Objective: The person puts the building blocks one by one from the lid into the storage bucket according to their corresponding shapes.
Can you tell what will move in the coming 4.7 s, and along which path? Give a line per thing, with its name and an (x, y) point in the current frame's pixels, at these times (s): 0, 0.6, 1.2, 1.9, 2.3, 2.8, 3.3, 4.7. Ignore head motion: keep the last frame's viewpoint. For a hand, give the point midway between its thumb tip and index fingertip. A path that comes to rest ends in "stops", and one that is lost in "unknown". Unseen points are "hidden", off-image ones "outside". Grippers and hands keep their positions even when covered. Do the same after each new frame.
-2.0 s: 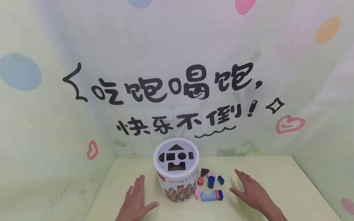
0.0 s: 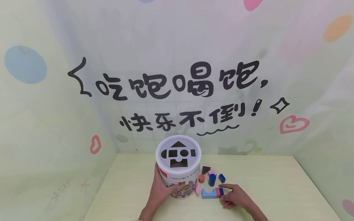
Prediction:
dark blue rectangular block: (221, 192) (222, 191) (222, 187) (212, 185) (211, 183) (210, 180) (207, 170) (199, 155)
right hand: (214, 193) (215, 192) (215, 189) (206, 185) (205, 182) (202, 179) (200, 169) (193, 154)

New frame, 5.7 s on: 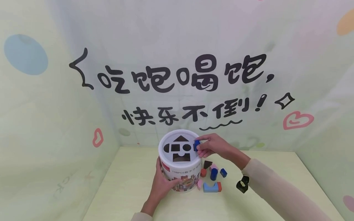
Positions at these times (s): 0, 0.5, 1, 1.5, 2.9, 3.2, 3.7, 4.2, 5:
right hand: (191, 145) (190, 144) (190, 144) (195, 141) (210, 150) (211, 154) (211, 162) (211, 169) (208, 174)

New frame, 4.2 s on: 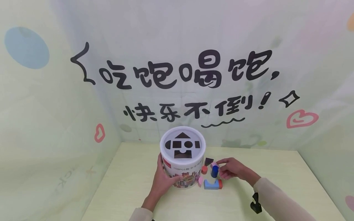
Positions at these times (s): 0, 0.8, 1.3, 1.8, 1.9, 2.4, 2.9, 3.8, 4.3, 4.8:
dark blue cylinder block: (215, 171) (215, 171) (214, 170) (213, 171) (213, 171) (208, 169) (205, 169) (204, 168) (202, 162) (199, 155)
right hand: (212, 166) (209, 171) (209, 170) (207, 171) (207, 172) (202, 171) (200, 171) (199, 169) (196, 162) (193, 155)

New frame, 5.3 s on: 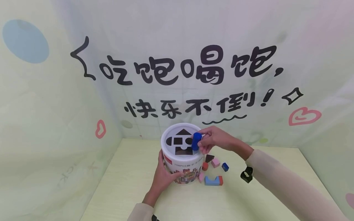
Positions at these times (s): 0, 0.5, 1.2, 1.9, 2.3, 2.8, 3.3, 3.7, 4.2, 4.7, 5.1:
dark blue cylinder block: (196, 141) (193, 138) (189, 140) hidden hidden hidden hidden hidden hidden hidden hidden
right hand: (191, 142) (188, 139) (185, 136) (196, 135) (203, 137) (208, 145) (210, 155) (212, 161) (213, 169) (214, 174) (214, 178)

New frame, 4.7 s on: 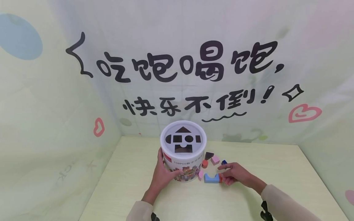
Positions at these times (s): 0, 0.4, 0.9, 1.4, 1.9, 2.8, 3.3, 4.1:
orange-red rectangular block: (221, 178) (220, 177) (220, 177) (221, 177) (219, 169) (214, 159) (212, 157) (213, 151)
right hand: (214, 171) (214, 176) (213, 177) (213, 179) (213, 172) (207, 161) (205, 160) (205, 154)

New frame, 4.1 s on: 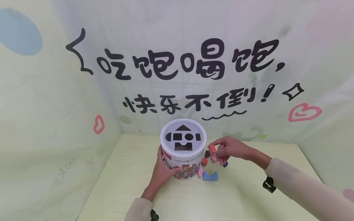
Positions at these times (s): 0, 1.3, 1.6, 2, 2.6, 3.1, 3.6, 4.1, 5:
orange-red rectangular block: (212, 150) (204, 137) (201, 134) (200, 134) (199, 133) (198, 135) hidden hidden hidden
right hand: (205, 153) (196, 140) (194, 138) (194, 137) (193, 138) (192, 137) (195, 133) (206, 129) (214, 141)

